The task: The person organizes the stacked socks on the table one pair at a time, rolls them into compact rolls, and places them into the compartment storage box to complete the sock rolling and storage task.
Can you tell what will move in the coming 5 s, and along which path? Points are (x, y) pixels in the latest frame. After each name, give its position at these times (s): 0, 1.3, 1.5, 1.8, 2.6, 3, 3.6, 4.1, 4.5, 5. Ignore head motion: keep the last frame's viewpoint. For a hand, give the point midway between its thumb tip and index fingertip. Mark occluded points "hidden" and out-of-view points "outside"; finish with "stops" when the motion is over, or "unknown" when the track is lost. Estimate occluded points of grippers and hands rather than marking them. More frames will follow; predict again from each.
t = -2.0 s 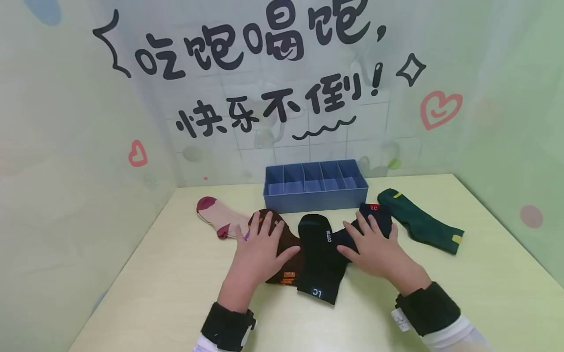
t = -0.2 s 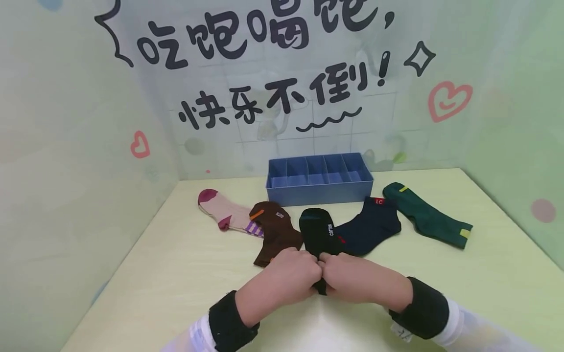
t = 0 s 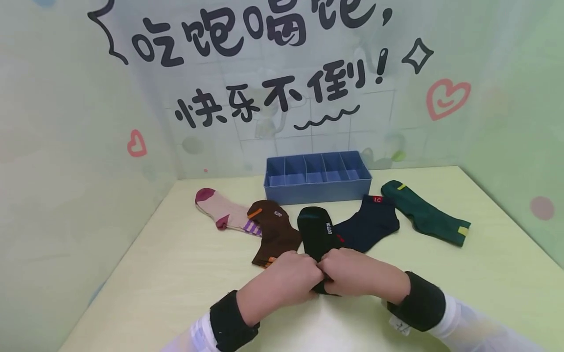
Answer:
left hand: (309, 285) (306, 282) (305, 281) (306, 278) stops

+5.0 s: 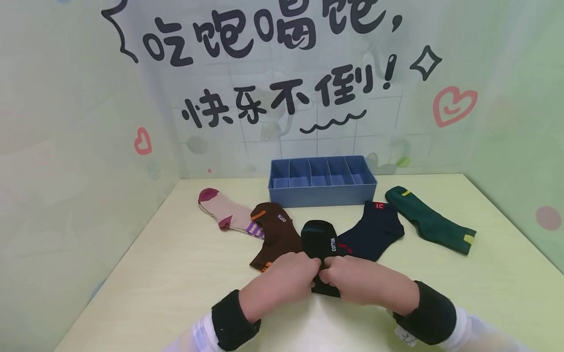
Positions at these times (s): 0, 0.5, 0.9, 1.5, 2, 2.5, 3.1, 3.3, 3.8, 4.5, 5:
right hand: (328, 283) (328, 285) (326, 286) (327, 278) (326, 285) (326, 278) (327, 277) (327, 276) (331, 276) (327, 271) (328, 279)

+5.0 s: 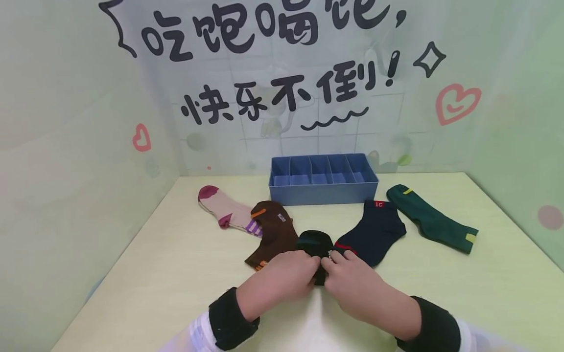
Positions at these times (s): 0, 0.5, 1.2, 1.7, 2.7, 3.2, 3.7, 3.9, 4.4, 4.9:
black socks with white lettering: (317, 254) (321, 255) (324, 263) (320, 264) (321, 267) (319, 267) (322, 267) (322, 268) (323, 274) (325, 276)
right hand: (329, 279) (329, 268) (334, 271) (328, 266) (323, 277) (321, 274) (324, 272) (325, 275) stops

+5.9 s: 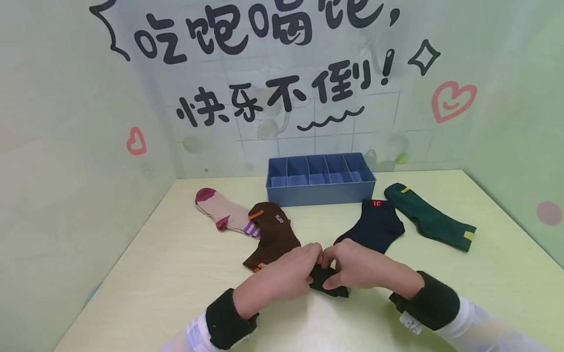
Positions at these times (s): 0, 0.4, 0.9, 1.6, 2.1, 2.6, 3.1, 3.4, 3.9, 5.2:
black socks with white lettering: (323, 278) (319, 270) (318, 263) (345, 179) (358, 165) (350, 164) (354, 170) stops
navy socks with red markings: (374, 230) (374, 230) (374, 230) (374, 230) (374, 230) (374, 230) (374, 230) (374, 230) (368, 235) (360, 260)
left hand: (310, 270) (309, 254) (306, 241) (289, 243) (286, 258) (286, 258) (284, 262) (282, 265) (282, 265) (319, 280)
right hand: (320, 276) (315, 266) (309, 262) (340, 180) (356, 167) (349, 174) (354, 171) (357, 165) (351, 238) (358, 251)

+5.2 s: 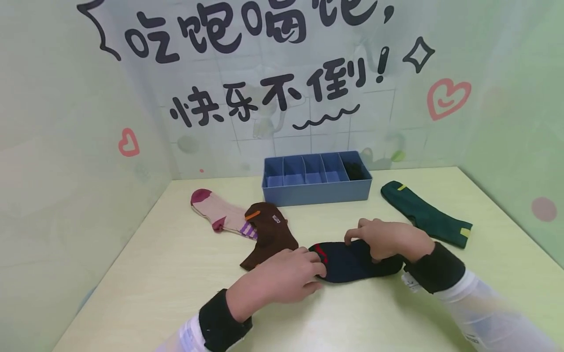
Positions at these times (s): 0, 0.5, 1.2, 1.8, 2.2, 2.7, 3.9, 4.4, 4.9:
navy socks with red markings: (357, 261) (339, 247) (320, 249) (320, 248) (320, 249) (320, 248) (335, 251) stops
left hand: (316, 279) (316, 277) (310, 292) (314, 291) (313, 285) (308, 280) (313, 288) (310, 285) (314, 280)
right hand: (355, 249) (345, 248) (327, 286) (330, 283) (326, 282) (328, 278) (330, 286) stops

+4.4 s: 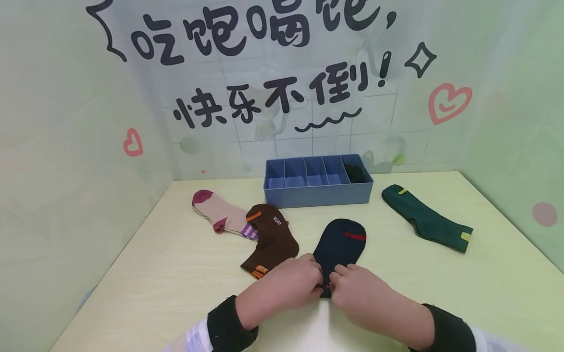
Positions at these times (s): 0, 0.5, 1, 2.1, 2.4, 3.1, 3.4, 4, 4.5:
navy socks with red markings: (336, 254) (335, 255) (332, 253) (328, 252) (322, 253) (318, 252) (319, 254) stops
right hand: (335, 288) (332, 288) (331, 282) (335, 280) (334, 279) (335, 276) (332, 277) (328, 280) (327, 278)

